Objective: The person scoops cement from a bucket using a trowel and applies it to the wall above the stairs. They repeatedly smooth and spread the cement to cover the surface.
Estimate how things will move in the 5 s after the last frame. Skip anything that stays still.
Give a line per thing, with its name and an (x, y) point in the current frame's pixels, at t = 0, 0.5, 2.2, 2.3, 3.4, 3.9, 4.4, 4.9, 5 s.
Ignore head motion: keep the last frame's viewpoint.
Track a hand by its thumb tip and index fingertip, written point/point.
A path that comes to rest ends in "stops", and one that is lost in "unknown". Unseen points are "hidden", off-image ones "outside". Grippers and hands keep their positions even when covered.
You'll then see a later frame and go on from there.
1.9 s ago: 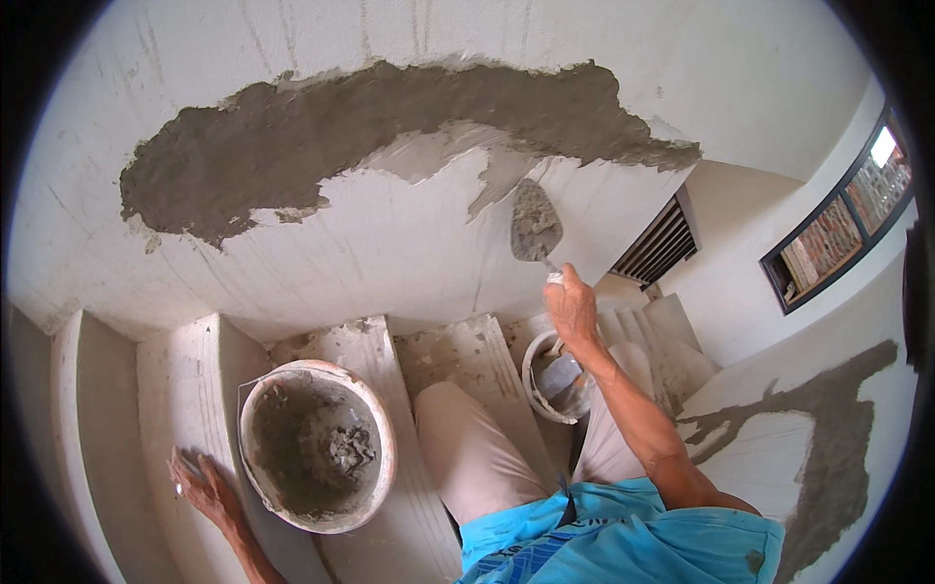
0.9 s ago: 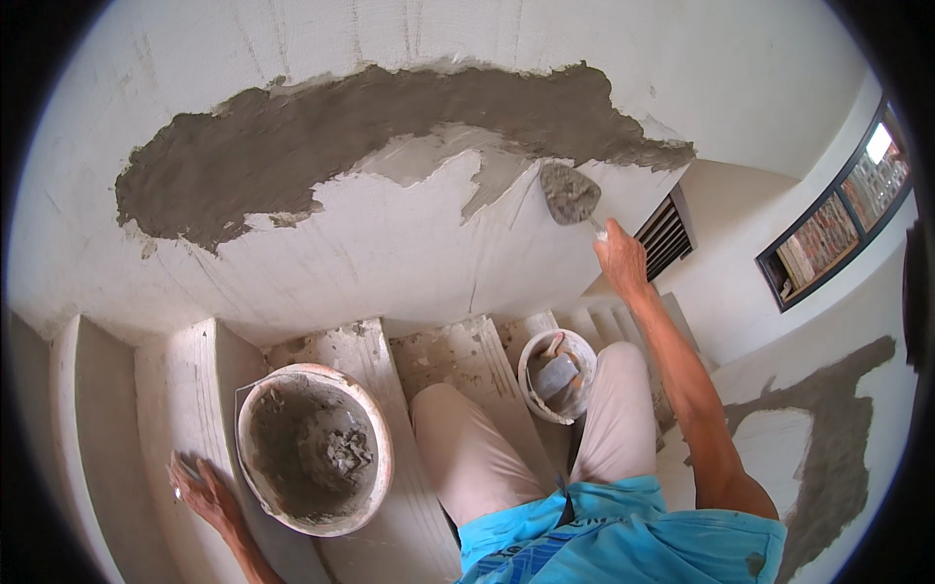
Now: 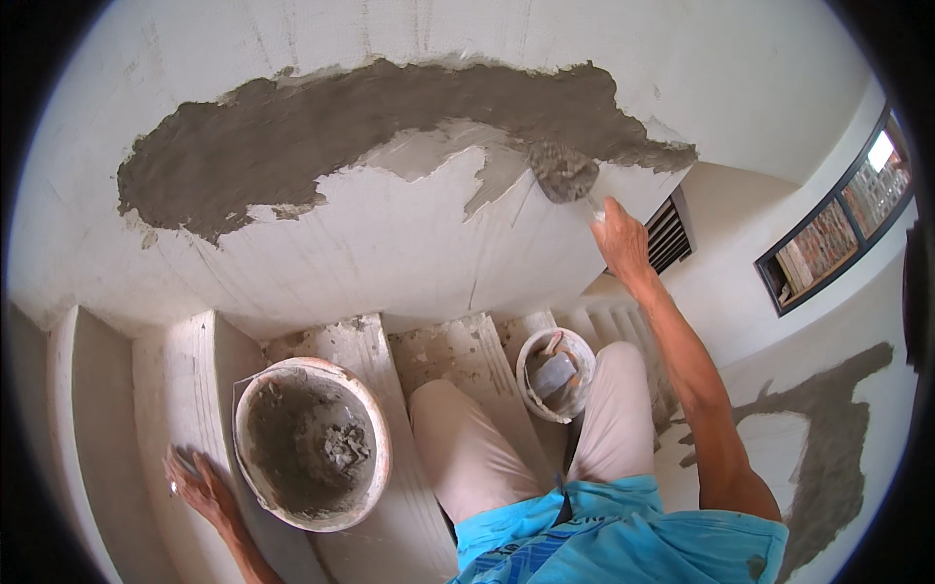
cement trowel with wooden handle: (576, 187) (569, 198) (498, 228) (491, 232) (440, 204) (542, 287) (506, 316) (330, 419) (327, 411)
right hand: (600, 223)/(609, 215) (596, 227)/(606, 220) (533, 265)/(545, 258) (526, 268)/(540, 260) (469, 264)/(475, 248) (571, 320)/(575, 306) (557, 344)/(544, 323) (370, 375)/(350, 368) (342, 374)/(335, 369)

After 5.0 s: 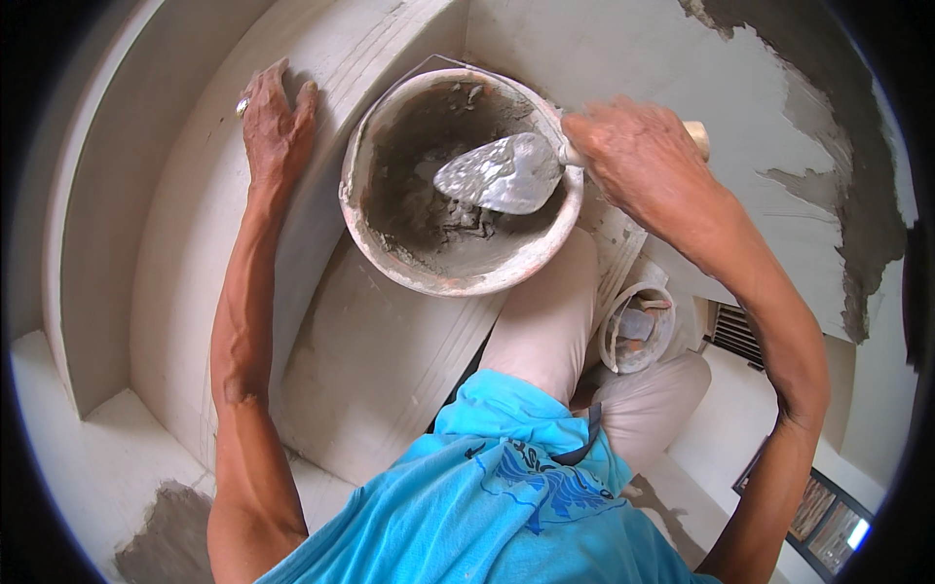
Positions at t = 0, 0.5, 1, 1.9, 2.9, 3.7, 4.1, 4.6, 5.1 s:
cement trowel with wooden handle: (538, 166) (491, 197) (473, 204) (462, 201) (468, 210) (524, 208) (666, 253) (795, 348) (813, 325)
left hand: (313, 84)/(284, 61) (315, 83)/(287, 59) (314, 84)/(287, 61) (311, 85)/(279, 65) (313, 80)/(285, 59) (313, 84)/(286, 60) (281, 95)/(262, 74) (296, 90)/(267, 75) (269, 105)/(252, 88)
right hand: (598, 154)/(595, 143) (537, 162)/(545, 154) (508, 156)/(519, 159) (512, 168)/(520, 174) (522, 200)/(524, 192) (603, 239)/(579, 228) (675, 317)/(658, 284) (760, 362)/(765, 344) (782, 333)/(790, 327)

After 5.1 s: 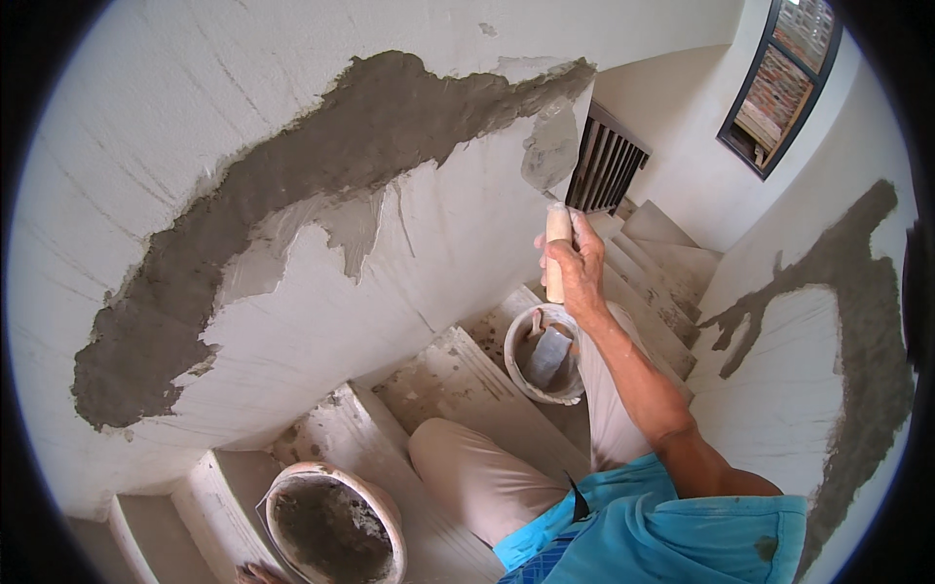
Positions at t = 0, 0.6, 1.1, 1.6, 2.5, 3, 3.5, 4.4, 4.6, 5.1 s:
cement trowel with wooden handle: (551, 180) (530, 159) (497, 165) (532, 170) (488, 164) (454, 220) (546, 147) (532, 159) (509, 158) (485, 199)
right hand: (549, 244)/(551, 217) (532, 224)/(538, 213) (492, 229)/(513, 191) (530, 230)/(539, 207) (472, 232)/(490, 198) (461, 295)/(470, 255) (556, 200)/(563, 172) (551, 215)/(553, 181) (520, 220)/(531, 189) (501, 262)/(509, 232)

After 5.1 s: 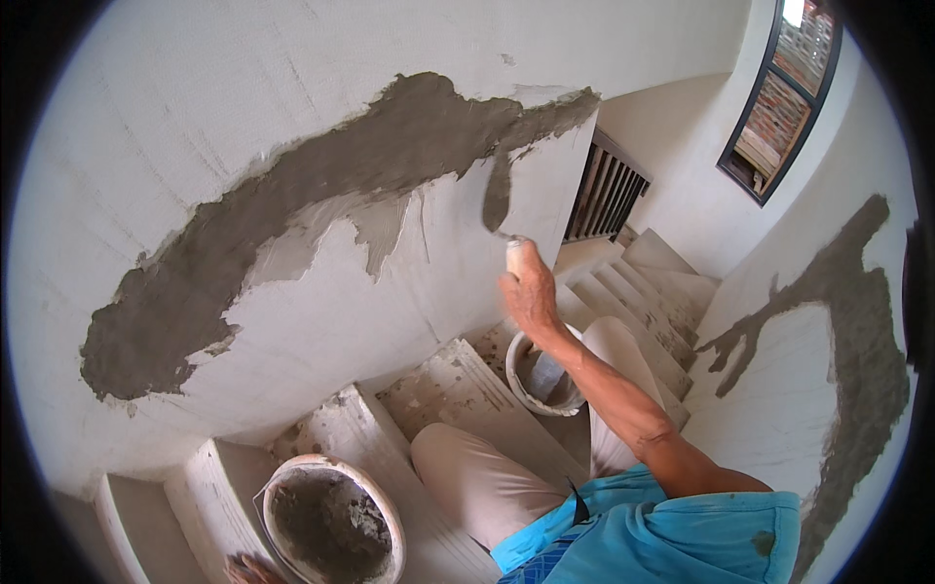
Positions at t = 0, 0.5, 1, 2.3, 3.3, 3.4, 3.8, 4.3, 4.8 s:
cement trowel with wooden handle: (498, 212) (503, 209) (537, 153) (541, 175) (486, 187) (486, 187) (510, 201) (495, 204) (528, 169)
right hand: (510, 271)/(519, 244) (517, 272)/(523, 242) (531, 209)/(546, 192) (534, 224)/(542, 205) (474, 248)/(491, 230) (473, 249)/(490, 232) (506, 261)/(521, 241) (506, 264)/(515, 243) (532, 223)/(545, 206)

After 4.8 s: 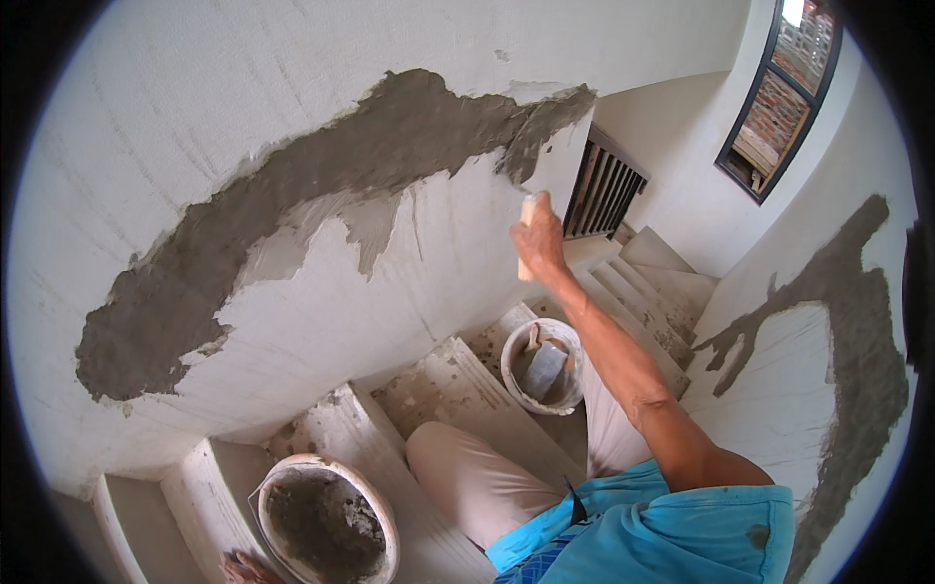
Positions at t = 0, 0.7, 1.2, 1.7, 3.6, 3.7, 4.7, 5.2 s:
cement trowel with wooden handle: (519, 168) (492, 198) (484, 193) (500, 178) (460, 217) (455, 224) (388, 376) (335, 514)
right hand: (523, 222)/(536, 205) (509, 257)/(516, 237) (487, 252)/(498, 235) (506, 241)/(516, 222) (471, 274)/(480, 253) (469, 281)/(477, 259) (457, 398)/(424, 377) (316, 479)/(315, 477)

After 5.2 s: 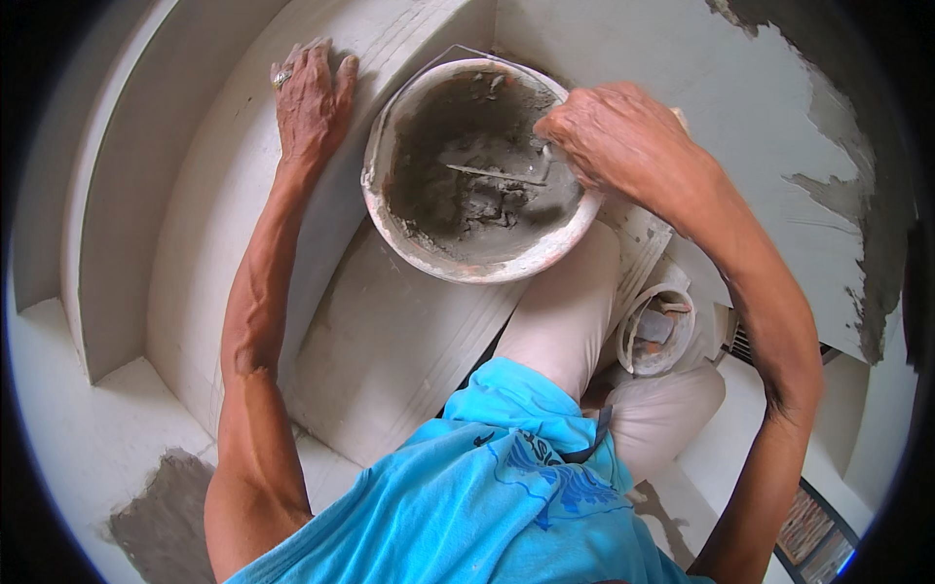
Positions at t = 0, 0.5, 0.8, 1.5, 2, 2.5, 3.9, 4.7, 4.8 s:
cement trowel with wooden handle: (529, 177) (510, 204) (512, 214) (674, 211) (827, 328) (830, 298) (835, 290) (826, 273) (824, 275)
left hand: (355, 62)/(328, 41) (358, 61)/(328, 40) (358, 61)/(328, 40) (325, 73)/(308, 56) (318, 69)/(298, 55) (319, 67)/(297, 55) (337, 69)/(313, 57) (319, 69)/(299, 55) (320, 69)/(300, 55)
right hand: (583, 144)/(582, 140) (562, 153)/(559, 154) (557, 164)/(554, 159) (709, 288)/(679, 257) (792, 342)/(798, 328) (801, 309)/(804, 310) (799, 296)/(804, 307) (795, 282)/(797, 287) (795, 286)/(795, 291)

